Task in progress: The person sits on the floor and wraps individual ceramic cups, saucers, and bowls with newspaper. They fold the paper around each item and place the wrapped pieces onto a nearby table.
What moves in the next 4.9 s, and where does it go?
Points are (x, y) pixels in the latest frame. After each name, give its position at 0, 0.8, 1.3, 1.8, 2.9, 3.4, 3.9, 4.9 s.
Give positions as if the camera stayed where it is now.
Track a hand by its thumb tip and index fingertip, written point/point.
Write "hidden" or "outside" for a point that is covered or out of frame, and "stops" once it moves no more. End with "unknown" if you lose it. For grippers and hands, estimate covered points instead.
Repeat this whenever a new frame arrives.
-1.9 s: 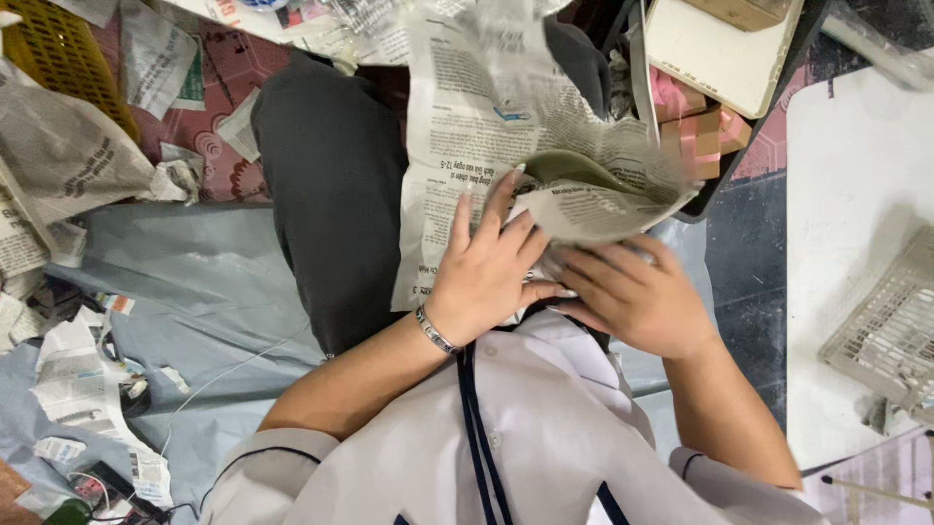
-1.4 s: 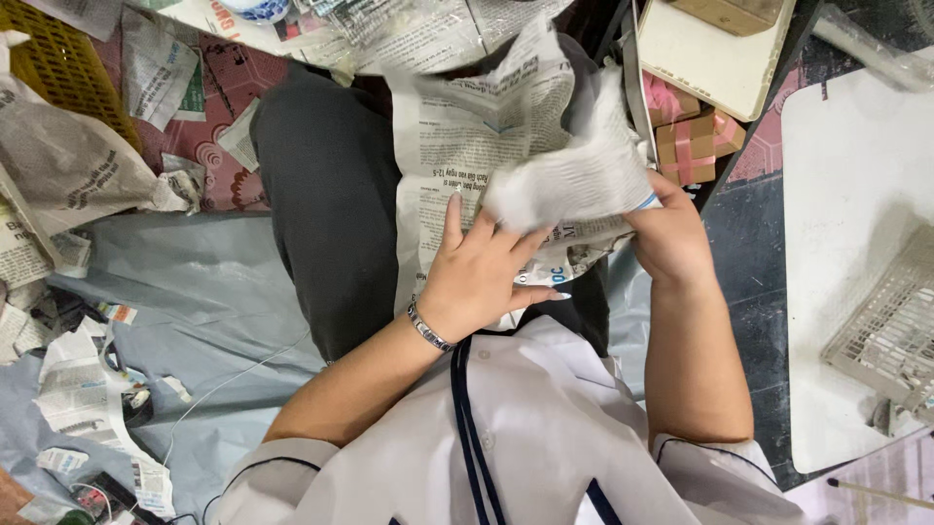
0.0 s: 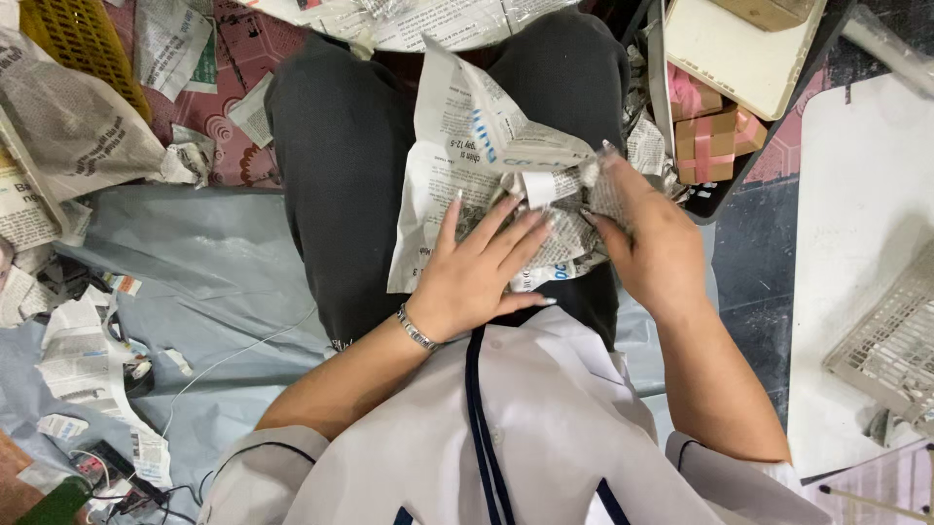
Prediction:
newspaper sheet with black text: (496, 182) (502, 171) (504, 176) (520, 154) (528, 185) (514, 176) (531, 171) (560, 177)
left hand: (543, 302)/(545, 228) (488, 300)/(512, 288) (520, 289)/(527, 271) (560, 267)/(548, 259) (561, 279)/(542, 219) (469, 286)/(446, 266) (530, 218)/(535, 205) (545, 227)/(549, 199)
right hand: (594, 219)/(611, 169) (608, 238)/(571, 212) (606, 248)/(570, 219) (549, 267)/(562, 215) (562, 267)/(570, 225) (567, 257)/(552, 212) (535, 262)/(543, 219) (570, 268)/(597, 244)

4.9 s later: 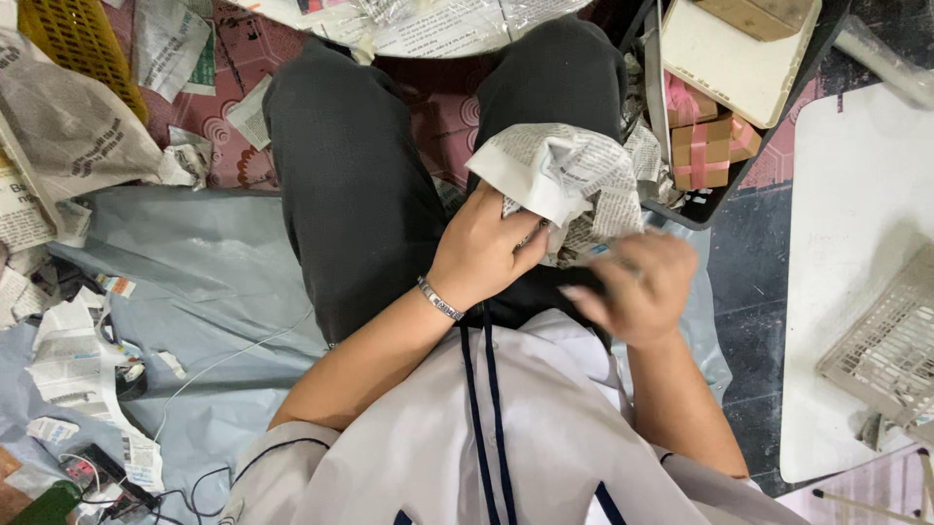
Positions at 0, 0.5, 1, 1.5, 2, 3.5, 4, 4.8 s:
newspaper sheet with black text: (562, 182) (595, 213) (595, 230) (593, 236) (569, 278) (551, 284) (555, 271) (526, 284)
left hand: (546, 232)/(551, 205) (554, 227)/(566, 208) (565, 215)/(576, 201) (558, 255)/(567, 181) (561, 292)/(584, 208) (576, 261)/(610, 226) (553, 246)/(584, 216) (501, 249)/(507, 259)
right hand: (571, 273)/(598, 250) (601, 210)/(563, 135) (626, 227)/(583, 204) (603, 246)/(613, 193) (573, 301)/(597, 258) (573, 331)/(560, 304) (557, 329)/(519, 309) (565, 287)/(545, 274)

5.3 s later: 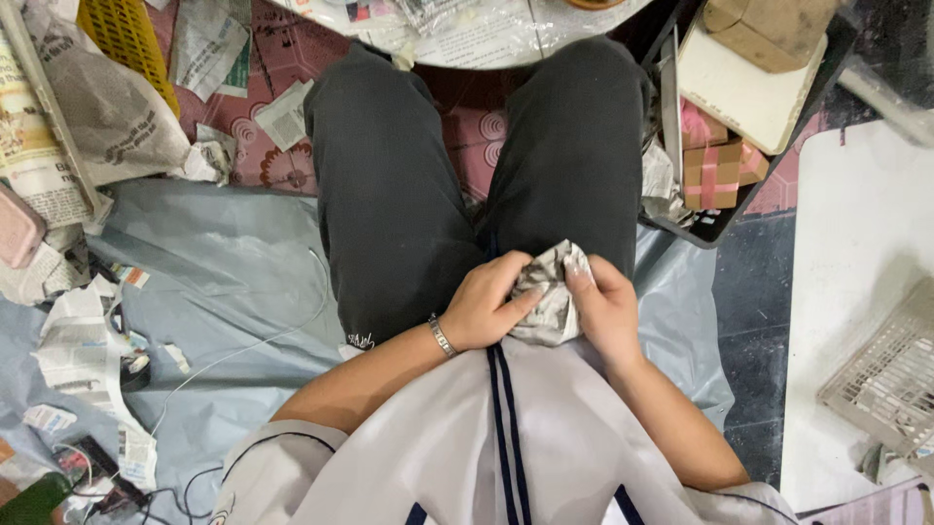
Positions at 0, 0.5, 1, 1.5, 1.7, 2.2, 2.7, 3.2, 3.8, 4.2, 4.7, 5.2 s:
newspaper sheet with black text: (549, 295) (552, 295) (542, 287) (521, 171) (504, 146) (512, 91) outside outside outside outside outside outside
left hand: (536, 287)/(529, 271) (546, 283)/(521, 284) (538, 271)/(512, 276) (440, 140)/(472, 136) (425, 125)/(457, 109) (426, 78)/(458, 69) (432, 46)/(488, 40) (460, 32)/(508, 44) (464, 2)/(514, 21) (469, 17)/(516, 32) (478, 22)/(519, 38) (464, 5)/(502, 28)
right hand: (570, 270)/(563, 284) (577, 271)/(565, 285) (564, 256)/(553, 270) (549, 206)/(561, 185) (580, 146)/(556, 138) (613, 43)/(574, 22) outside outside outside outside outside outside

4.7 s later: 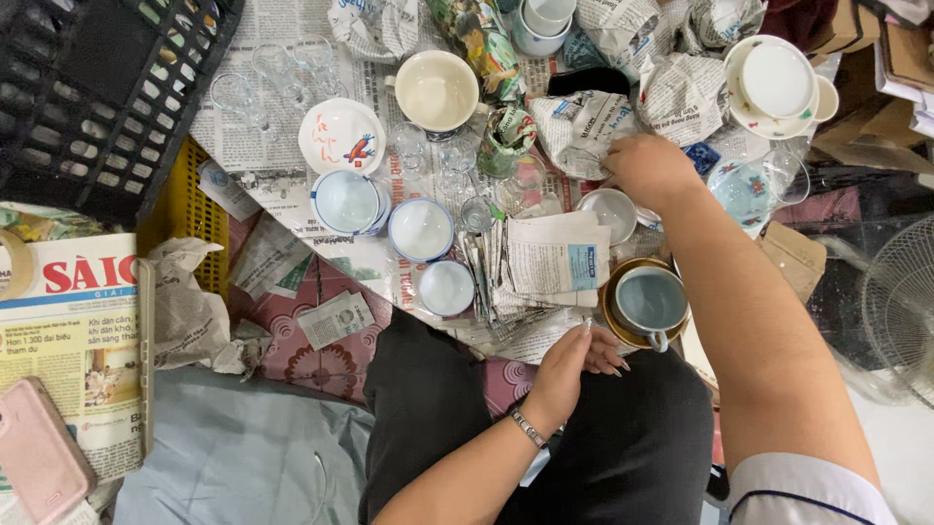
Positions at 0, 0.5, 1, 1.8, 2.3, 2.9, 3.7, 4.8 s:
newspaper sheet with blue panel: (558, 258) (558, 258) (576, 248) (575, 328) (608, 288) (619, 347) (654, 507) (625, 490)
left hand: (582, 328)/(613, 345) (580, 326)/(604, 342) (531, 331)/(560, 342) (561, 336)/(559, 330) (548, 330)/(541, 312) (533, 346)/(541, 341) outside outside/(695, 515)
right hand: (619, 180)/(611, 170) (590, 246)/(589, 202) (573, 282)/(575, 263) (572, 381)/(588, 309) (673, 308)/(646, 299) (711, 320)/(671, 326) (714, 490)/(704, 479) (485, 336)/(472, 305)

